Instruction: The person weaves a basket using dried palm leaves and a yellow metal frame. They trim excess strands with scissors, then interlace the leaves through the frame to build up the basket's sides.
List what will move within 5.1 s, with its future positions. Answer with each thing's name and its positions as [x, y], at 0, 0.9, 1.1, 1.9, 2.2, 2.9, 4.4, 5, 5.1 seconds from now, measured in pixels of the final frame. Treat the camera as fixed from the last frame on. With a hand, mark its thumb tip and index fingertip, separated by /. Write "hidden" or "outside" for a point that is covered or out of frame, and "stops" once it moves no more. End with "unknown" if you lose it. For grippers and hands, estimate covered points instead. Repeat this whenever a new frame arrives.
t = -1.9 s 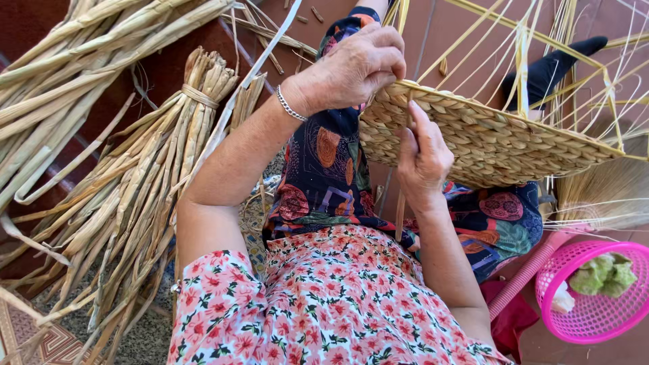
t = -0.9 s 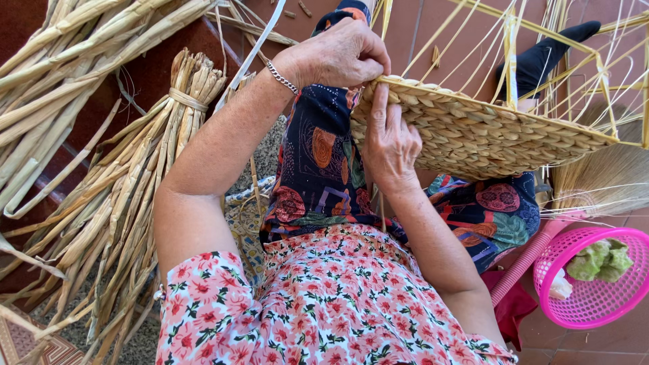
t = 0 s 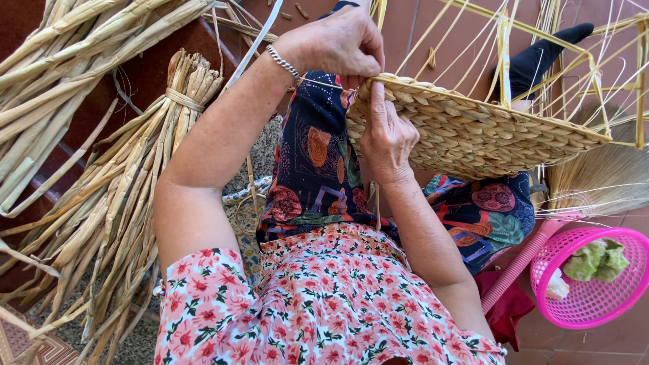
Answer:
dried palm leaf strand: [377, 198] [377, 179] [382, 171] [376, 158] [396, 110] [436, 172] hidden [393, 39] [391, 37]
left hand: [375, 71]/[375, 76] [381, 63]/[379, 65] [383, 49]/[381, 48] [367, 68]/[371, 68] [351, 70]/[354, 73] [376, 89]/[384, 75] unknown
right hand: [375, 110]/[379, 78] [380, 95]/[396, 82] [383, 96]/[395, 68] [382, 92]/[380, 65] [385, 96]/[391, 86] [399, 139]/[401, 122] [380, 113]/[386, 88] stops

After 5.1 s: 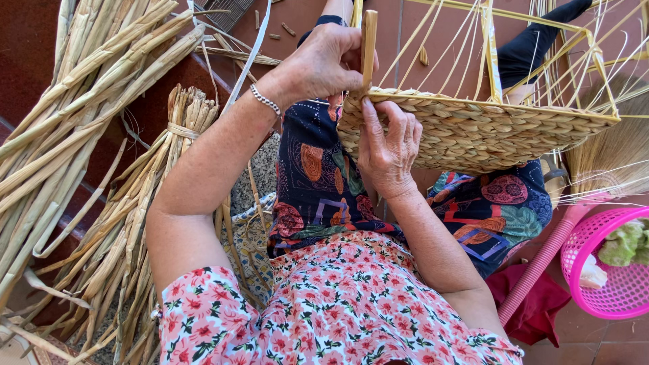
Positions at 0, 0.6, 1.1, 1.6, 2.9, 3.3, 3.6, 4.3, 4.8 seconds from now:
dried palm leaf strand: [369, 46] [368, 58] [360, 52] [382, 57] [374, 127] [389, 130] [375, 159] [387, 120] [362, 71]
left hand: [368, 82]/[373, 69] [367, 87]/[368, 74] [366, 87]/[370, 79] [363, 87]/[375, 70] [358, 97]/[364, 83] [362, 102]/[360, 92] [365, 96]/[359, 88] [378, 100]/[392, 79] [374, 83]/[376, 72]
right hand: [368, 125]/[366, 99] [369, 125]/[364, 101] [363, 117]/[369, 104] [373, 109]/[374, 109] [373, 148]/[375, 144] [399, 151]/[409, 144] [374, 180]/[381, 172] [409, 125]/[390, 135] [382, 124]/[379, 101]

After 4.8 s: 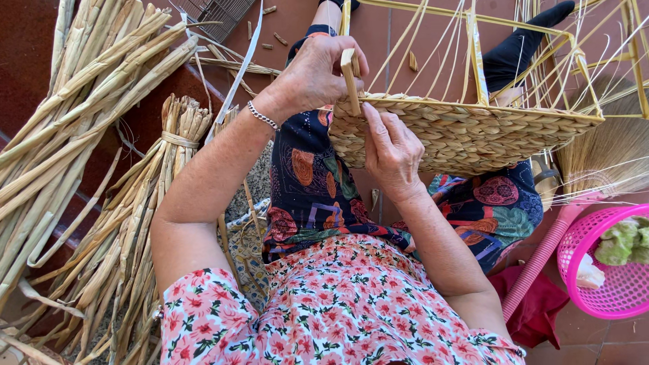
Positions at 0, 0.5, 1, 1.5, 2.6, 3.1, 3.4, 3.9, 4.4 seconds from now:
dried palm leaf strand: [350, 76] [358, 87] [349, 88] [360, 142] [408, 105] [360, 59] [369, 64] [378, 72] [361, 82]
left hand: [362, 87]/[363, 77] [358, 95]/[358, 86] [364, 94]/[363, 89] [347, 103]/[361, 89] [362, 94]/[375, 72] [371, 52]/[375, 48] [379, 87]/[380, 75] [373, 92]/[375, 77] [370, 102]/[376, 94]
right hand: [371, 127]/[367, 104] [369, 122]/[368, 106] [362, 111]/[367, 112] [360, 175]/[363, 173] [417, 110]/[408, 126] [382, 121]/[382, 101] [381, 125]/[380, 102] [378, 120]/[379, 103] [375, 113]/[379, 119]

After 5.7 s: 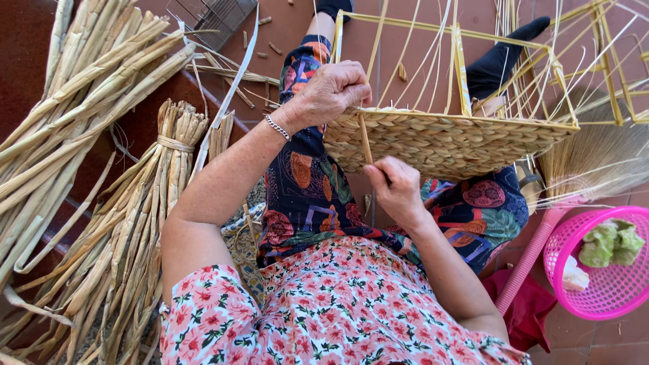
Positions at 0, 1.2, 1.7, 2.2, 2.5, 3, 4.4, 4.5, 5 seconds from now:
dried palm leaf strand: [366, 144] [366, 64] [372, 68] [385, 78] [378, 77] [375, 135] [388, 52] [390, 56] [375, 76]
left hand: [370, 92]/[365, 98] [362, 32]/[369, 22] [369, 89]/[372, 73] [368, 98]/[371, 82] [370, 97]/[380, 87] [356, 104]/[376, 105] [382, 70]/[384, 69] [380, 70]/[390, 67] [377, 64]/[385, 66]
right hand: [367, 166]/[376, 169] [383, 131]/[379, 107] [382, 133]/[377, 108] [377, 132]/[374, 109] [371, 116]/[379, 112] [380, 161]/[384, 162] [400, 125]/[401, 111] [393, 133]/[393, 113] [388, 134]/[388, 109]

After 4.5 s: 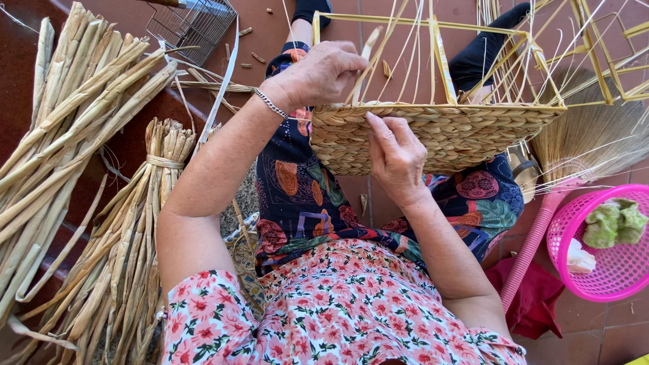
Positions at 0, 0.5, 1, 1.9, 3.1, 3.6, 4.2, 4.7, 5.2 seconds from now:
dried palm leaf strand: [366, 56] [354, 77] [354, 81] [362, 86] [394, 75] [369, 73] [363, 84] [361, 91] [366, 94]
left hand: [358, 70]/[367, 67] [354, 65]/[362, 66] [367, 92]/[368, 83] [362, 105]/[375, 99] [370, 85]/[379, 85] [366, 81]/[379, 66] [363, 82]/[373, 72] [365, 102]/[371, 89] [364, 97]/[375, 90]
right hand: [375, 131]/[372, 111] [371, 132]/[367, 109] [372, 133]/[366, 110] [369, 119]/[380, 111] [418, 84]/[408, 85] [379, 129]/[377, 112] [376, 132]/[371, 109] [375, 132]/[368, 111] [365, 117]/[373, 112]

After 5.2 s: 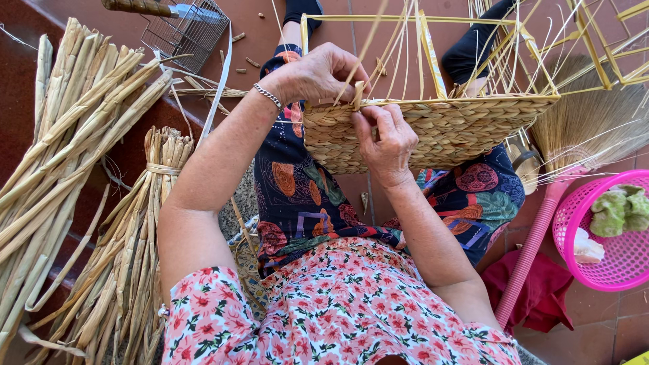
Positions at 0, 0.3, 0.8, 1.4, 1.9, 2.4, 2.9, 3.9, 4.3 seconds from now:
dried palm leaf strand: [358, 93] [366, 123] [375, 125] [372, 70] [361, 91] [366, 91] [370, 98] [375, 123] [387, 92]
left hand: [357, 97]/[368, 89] [349, 99]/[365, 101] [351, 87]/[361, 92] [369, 88]/[370, 75] [359, 80]/[365, 74] [372, 84]/[374, 79] [373, 100]/[371, 92] [378, 89]/[367, 93] [375, 78]/[380, 84]
right hand: [358, 116]/[366, 112] [371, 136]/[376, 139] [394, 136]/[390, 141] [397, 91]/[392, 85] [380, 129]/[373, 108] [382, 134]/[373, 111] [374, 125]/[378, 113] [393, 140]/[395, 140] [404, 90]/[399, 94]

